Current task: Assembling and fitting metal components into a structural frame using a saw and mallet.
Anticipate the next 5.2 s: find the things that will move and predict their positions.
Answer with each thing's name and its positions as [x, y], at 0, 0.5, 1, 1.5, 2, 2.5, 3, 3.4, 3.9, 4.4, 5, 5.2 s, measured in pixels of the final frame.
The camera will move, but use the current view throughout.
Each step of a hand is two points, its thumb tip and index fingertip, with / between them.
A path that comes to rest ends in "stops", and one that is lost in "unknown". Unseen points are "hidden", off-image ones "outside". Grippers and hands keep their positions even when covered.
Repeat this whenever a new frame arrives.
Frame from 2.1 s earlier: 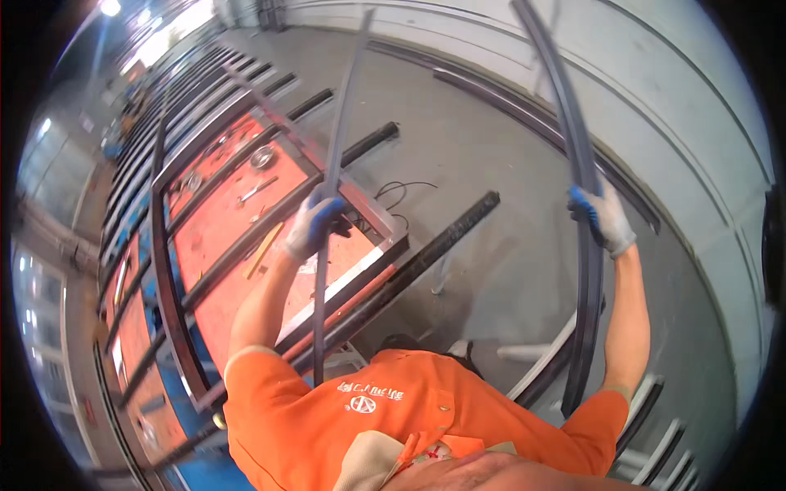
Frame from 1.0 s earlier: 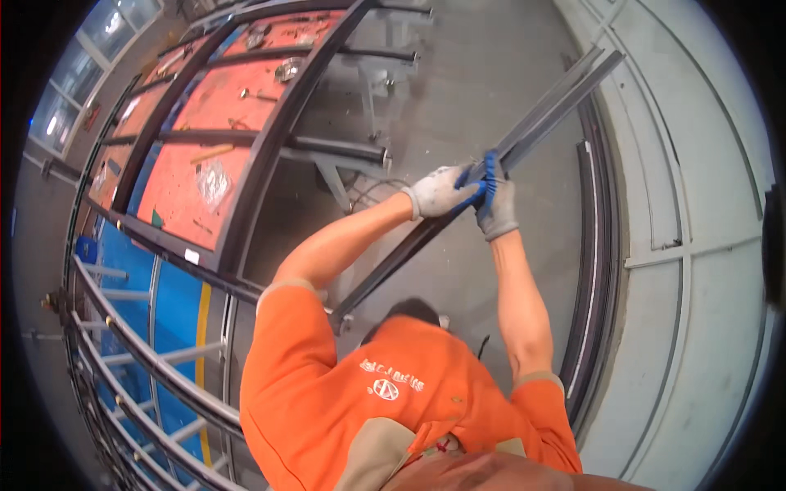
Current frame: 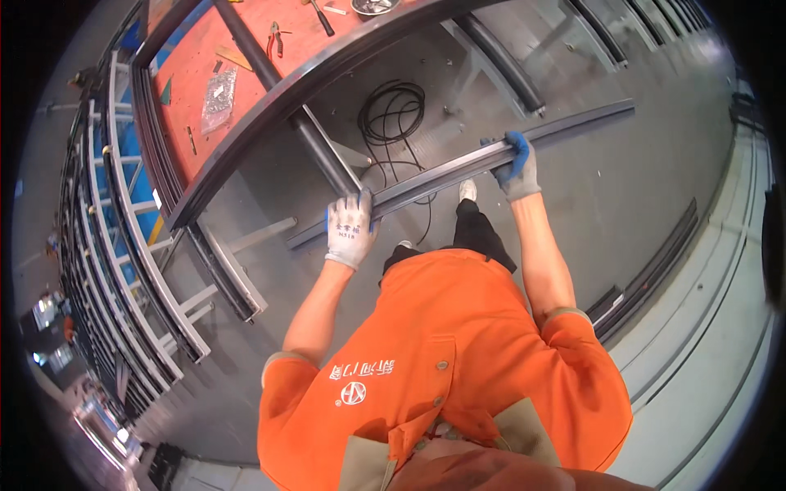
long dark grey aluminium profile with printed film: [445, 172] [418, 111] [415, 102] [411, 106] [392, 103] [382, 111] [397, 113] [413, 112] [413, 114] [408, 118] [415, 97] [416, 97]
long dark grey aluminium profile with printed film: [447, 180] [421, 118] [419, 108] [415, 112] [398, 110] [389, 118] [403, 119] [417, 119] [418, 120] [414, 125] [420, 103] [421, 103]
left hand: [372, 221]/[362, 191] [377, 149]/[361, 125] [374, 140]/[357, 119] [404, 116]/[392, 101] [399, 102]/[394, 97] [400, 95]/[398, 96] [387, 120]/[384, 102] [387, 136]/[379, 124] [362, 154]/[349, 135] [352, 162]/[337, 141] [344, 165]/[329, 144] [342, 169]/[326, 147]
right hand: [510, 141]/[509, 140] [458, 86]/[456, 86] [395, 1]/[396, 2] [411, 14]/[414, 9] [309, 133]/[311, 130] [309, 146]/[311, 140] [318, 152]/[313, 151] [344, 47]/[341, 49] [383, 11]/[387, 13] outside [509, 45]/[501, 39] [507, 46]/[506, 43]

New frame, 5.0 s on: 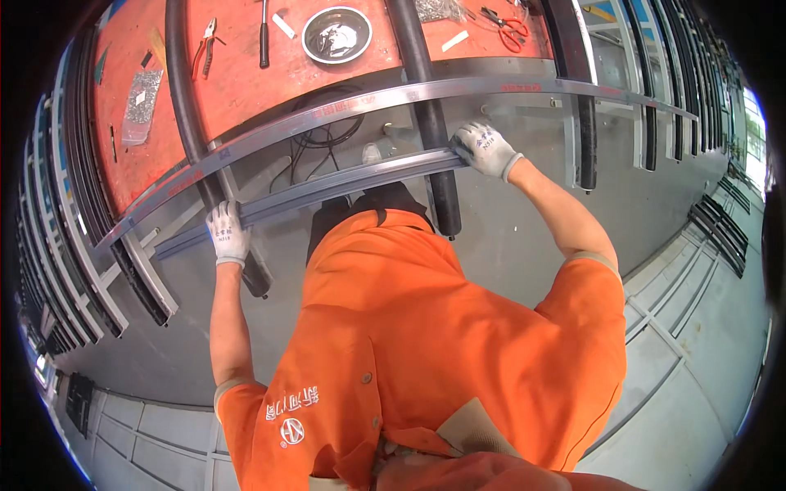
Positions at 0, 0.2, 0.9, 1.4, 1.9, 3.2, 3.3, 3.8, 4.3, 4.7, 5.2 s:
long dark grey aluminium profile with printed film: [325, 184] [326, 182] [321, 186] [311, 172] [292, 181] [285, 175] [287, 178] [312, 164] [314, 168] [328, 161] [326, 161]
long dark grey aluminium profile with printed film: [328, 193] [328, 192] [325, 194] [324, 195] [312, 192] hidden hidden [329, 184] [324, 190] [333, 183] [328, 183]
left hand: [246, 225]/[234, 201] [244, 226]/[232, 201] [248, 226]/[235, 196] [254, 220]/[238, 188] [292, 201]/[289, 187] [269, 185]/[284, 166] [278, 185]/[285, 165] [286, 205]/[282, 187] [282, 213]/[277, 191] [272, 212]/[266, 188] [268, 213]/[261, 189]
right hand: [461, 147]/[457, 135] [456, 148]/[459, 140] [472, 139]/[477, 132] [336, 48]/[331, 42] [284, 45]/[287, 40] [209, 217]/[210, 203] [216, 215]/[218, 204] [356, 33]/[359, 32] [362, 31]/[368, 31] [480, 144]/[476, 135] [470, 148]/[475, 140]

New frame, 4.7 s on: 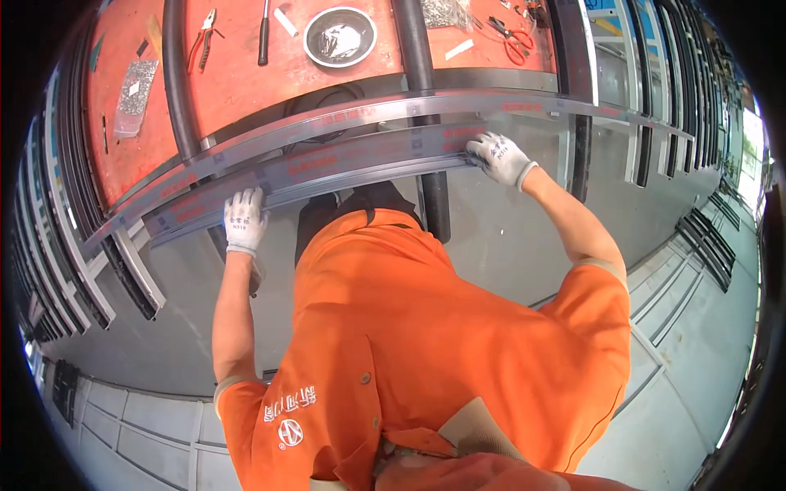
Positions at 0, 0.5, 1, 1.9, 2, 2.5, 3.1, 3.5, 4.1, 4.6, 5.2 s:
long dark grey aluminium profile with printed film: [322, 166] [320, 165] [310, 170] [134, 212] [113, 224] [97, 196] [73, 139] [78, 137] [82, 130] [84, 152] [75, 133]
long dark grey aluminium profile with printed film: [325, 185] [320, 185] [314, 188] [258, 182] stops
left hand: [263, 213]/[258, 190] [259, 213]/[253, 189] [264, 211]/[259, 189] [131, 281]/[122, 263] [123, 274]/[120, 236] [77, 176]/[69, 165] [88, 166]/[91, 157] [84, 169]/[90, 157] [84, 127]/[81, 129] [81, 121]/[79, 128] [78, 122]/[71, 121]
right hand: [475, 155]/[471, 146] [465, 158]/[470, 150] [478, 153]/[481, 140] [257, 251]/[261, 239] [216, 270]/[214, 244] [128, 238]/[127, 202] [80, 168]/[88, 143] [84, 174]/[90, 149] [87, 183]/[95, 158] [89, 196]/[98, 171] [101, 227]/[110, 203]

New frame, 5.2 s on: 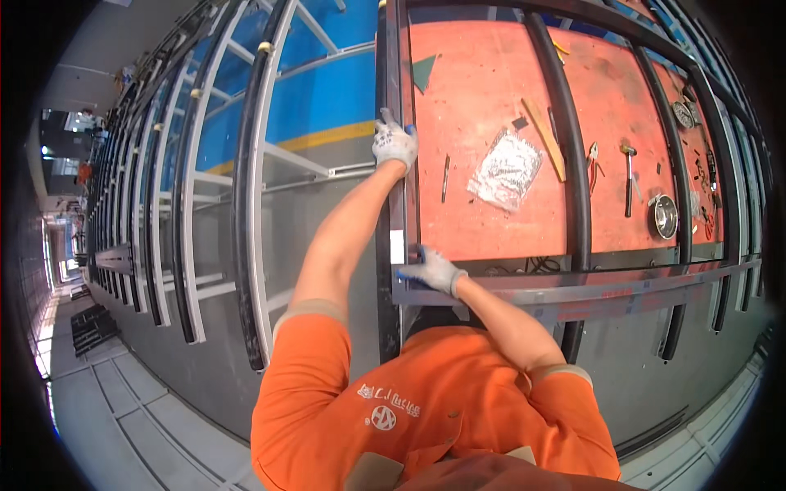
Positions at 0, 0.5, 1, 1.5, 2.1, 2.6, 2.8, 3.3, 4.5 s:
long dark grey aluminium profile with printed film: [404, 137] [400, 128] [382, 127] [388, 139] [391, 117] [361, 254] [349, 272] [280, 250] [282, 27]
long dark grey aluminium profile with printed film: [589, 311] [589, 311] [589, 311] [617, 298] [687, 304] [448, 235] [371, 262] [295, 252] [300, 29]
left hand: [409, 128]/[385, 116] [405, 121]/[394, 115] [390, 134]/[364, 120] [387, 154]/[375, 154] [383, 155]/[377, 155] [396, 324]/[390, 324] [393, 344]/[390, 339] [336, 336]/[328, 317] [272, 60]/[267, 49]
right hand: [403, 272]/[411, 252] [398, 273]/[409, 255] [591, 260]/[602, 252] [623, 299]/[611, 298] [694, 290]/[693, 286] [433, 269]/[455, 224] [359, 292]/[373, 253] [299, 301]/[309, 248] [279, 44]/[281, 49]

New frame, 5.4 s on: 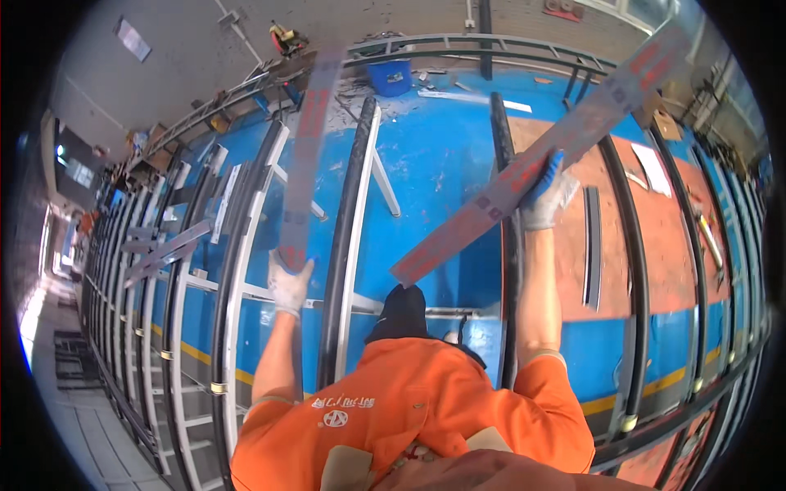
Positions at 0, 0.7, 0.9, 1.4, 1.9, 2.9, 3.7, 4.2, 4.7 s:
long dark grey aluminium profile with printed film: [298, 203] [264, 108] [267, 83] [278, 93] [275, 89] [271, 94] [273, 103] [266, 95] [266, 94]
long dark grey aluminium profile with printed film: [540, 166] outside [420, 0] [383, 42] [371, 56] [319, 42] stops
yellow mitre saw head with red blade guard: [286, 39] [286, 39] [286, 39] [286, 39] [286, 39] [290, 47] [269, 36] stops
left hand: [312, 263]/[281, 250] [264, 90]/[256, 101] [261, 69]/[259, 79] [261, 82]/[266, 92] [263, 84]/[268, 90] [269, 89]/[270, 95] [276, 99]/[270, 107] [288, 92]/[293, 88] [286, 91]/[291, 87]
right hand: [560, 158]/[537, 153] outside [429, 6]/[436, 10] [390, 50]/[395, 51] [378, 59]/[381, 58] [307, 42]/[305, 43] [289, 30]/[292, 29] [284, 28]/[289, 28] [284, 37]/[287, 37]

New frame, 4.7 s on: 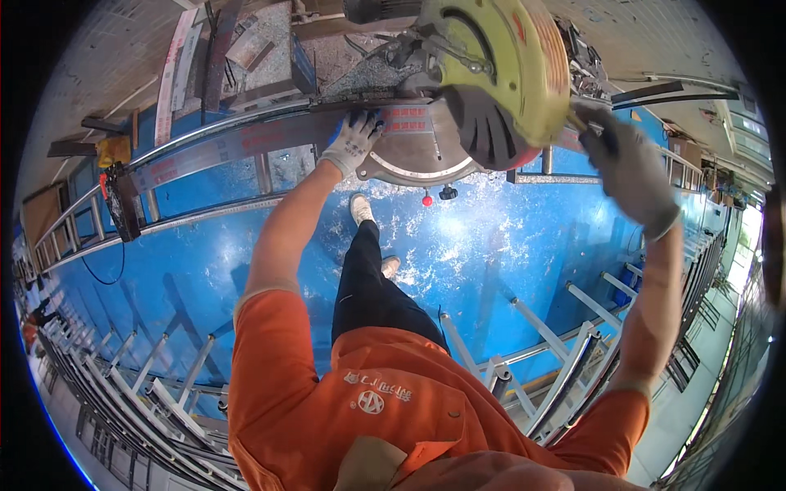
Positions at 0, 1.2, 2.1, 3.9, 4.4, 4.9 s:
long dark grey aluminium profile with printed film: [285, 133] [284, 126] [280, 127] [287, 125] [301, 171] [564, 198]
yellow mitre saw head with red blade guard: [506, 80] [481, 118] [479, 108] [500, 92] [499, 38] [499, 38]
left hand: [372, 139]/[381, 124] [376, 133]/[385, 119] [373, 133]/[380, 122] [352, 138]/[354, 115] [308, 195]/[301, 149] [569, 191]/[559, 157]
right hand: [592, 135]/[585, 118] [494, 198]/[500, 183] [514, 198]/[521, 181] [567, 173]/[570, 174] [636, 129]/[596, 143] [510, 218]/[509, 211]

